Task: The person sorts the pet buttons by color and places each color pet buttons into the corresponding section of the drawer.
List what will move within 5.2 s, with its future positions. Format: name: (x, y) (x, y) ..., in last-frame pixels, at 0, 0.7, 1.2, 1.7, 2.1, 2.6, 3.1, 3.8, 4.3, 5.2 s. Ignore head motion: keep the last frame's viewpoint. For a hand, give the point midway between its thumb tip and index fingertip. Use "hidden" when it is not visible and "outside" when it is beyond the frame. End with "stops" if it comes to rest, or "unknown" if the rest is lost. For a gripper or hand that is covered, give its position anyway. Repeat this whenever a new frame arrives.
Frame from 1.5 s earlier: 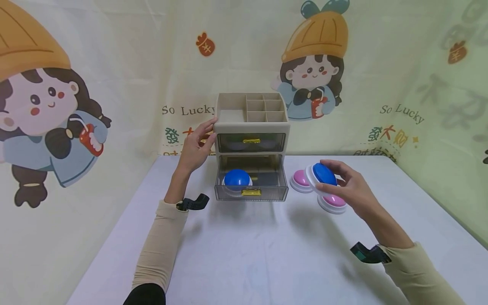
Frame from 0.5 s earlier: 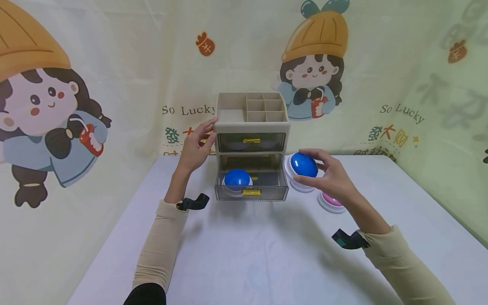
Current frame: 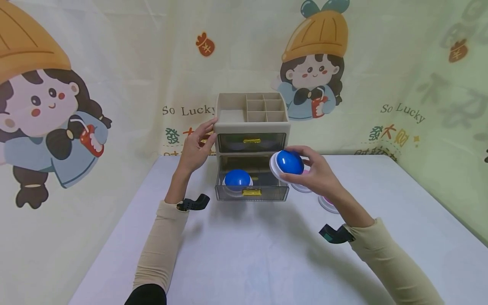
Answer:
blue pet button: (287, 165) (273, 166) (268, 169) (267, 177) stops
right hand: (284, 162) (269, 163) (263, 167) (264, 169) (265, 166) (263, 173) (258, 188) (256, 193) (250, 200) (249, 201)

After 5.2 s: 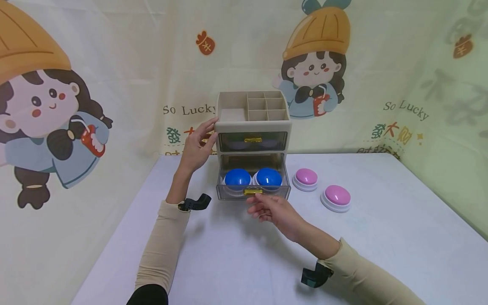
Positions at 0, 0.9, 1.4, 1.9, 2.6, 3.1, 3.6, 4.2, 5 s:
translucent drawer with yellow handle: (253, 186) (255, 174) (253, 166) (252, 162) stops
translucent drawer with yellow handle: hidden hidden (250, 179) (250, 179) (250, 179) (252, 178) (252, 179) (252, 183) (254, 196)
right hand: (250, 201) (255, 180) (253, 169) (252, 164) (250, 178) (252, 183) (255, 180) (256, 188) (258, 205)

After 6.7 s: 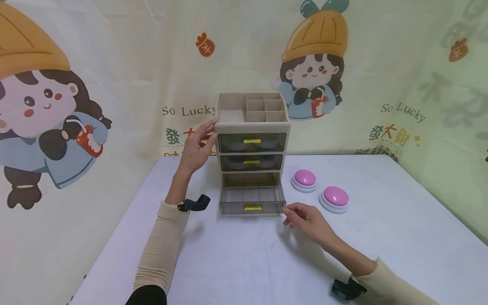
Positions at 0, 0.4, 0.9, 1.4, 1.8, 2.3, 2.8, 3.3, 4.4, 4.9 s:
pink pet button: (335, 198) (335, 198) (335, 198) (335, 198) (335, 198) (335, 198) (334, 198) (334, 198) (327, 197) (317, 195)
right hand: (284, 215) (301, 212) (317, 201) (334, 193) (335, 192) (337, 189) (334, 193) (331, 197) (326, 196) (316, 194)

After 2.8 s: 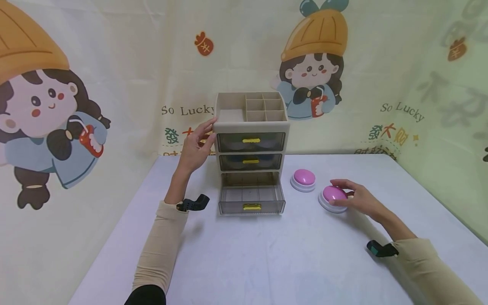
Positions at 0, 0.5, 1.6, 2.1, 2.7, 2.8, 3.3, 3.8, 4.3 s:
pink pet button: (333, 197) (333, 198) (326, 197) (316, 195) (300, 189) (296, 189) (280, 186) (268, 186) (260, 183)
right hand: (333, 193) (330, 196) (326, 195) (316, 194) (299, 188) (295, 188) (277, 186) (264, 185) (257, 180)

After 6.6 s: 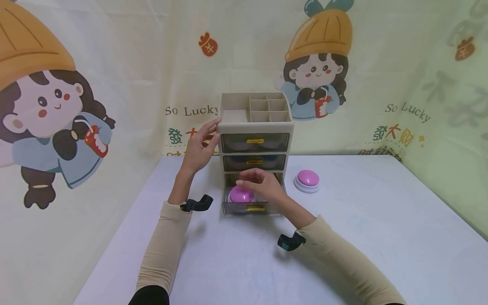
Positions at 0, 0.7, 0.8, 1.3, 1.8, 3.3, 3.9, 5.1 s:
right hand: (239, 181) (264, 178) (268, 178) (285, 173) (299, 168) (308, 173) stops

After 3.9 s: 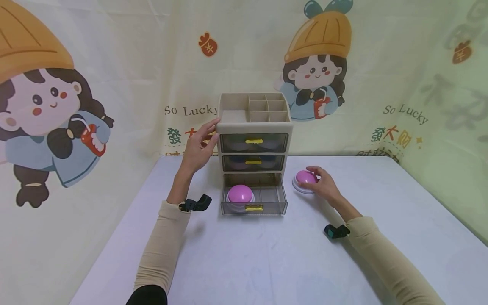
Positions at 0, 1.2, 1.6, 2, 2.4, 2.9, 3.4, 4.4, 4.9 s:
pink pet button: (305, 180) (307, 179) (306, 179) (303, 177) (295, 178) (283, 182) (272, 184) (269, 189) (266, 192)
right hand: (304, 178) (307, 177) (305, 178) (302, 177) (294, 178) (283, 181) (270, 184) (265, 190) (268, 188)

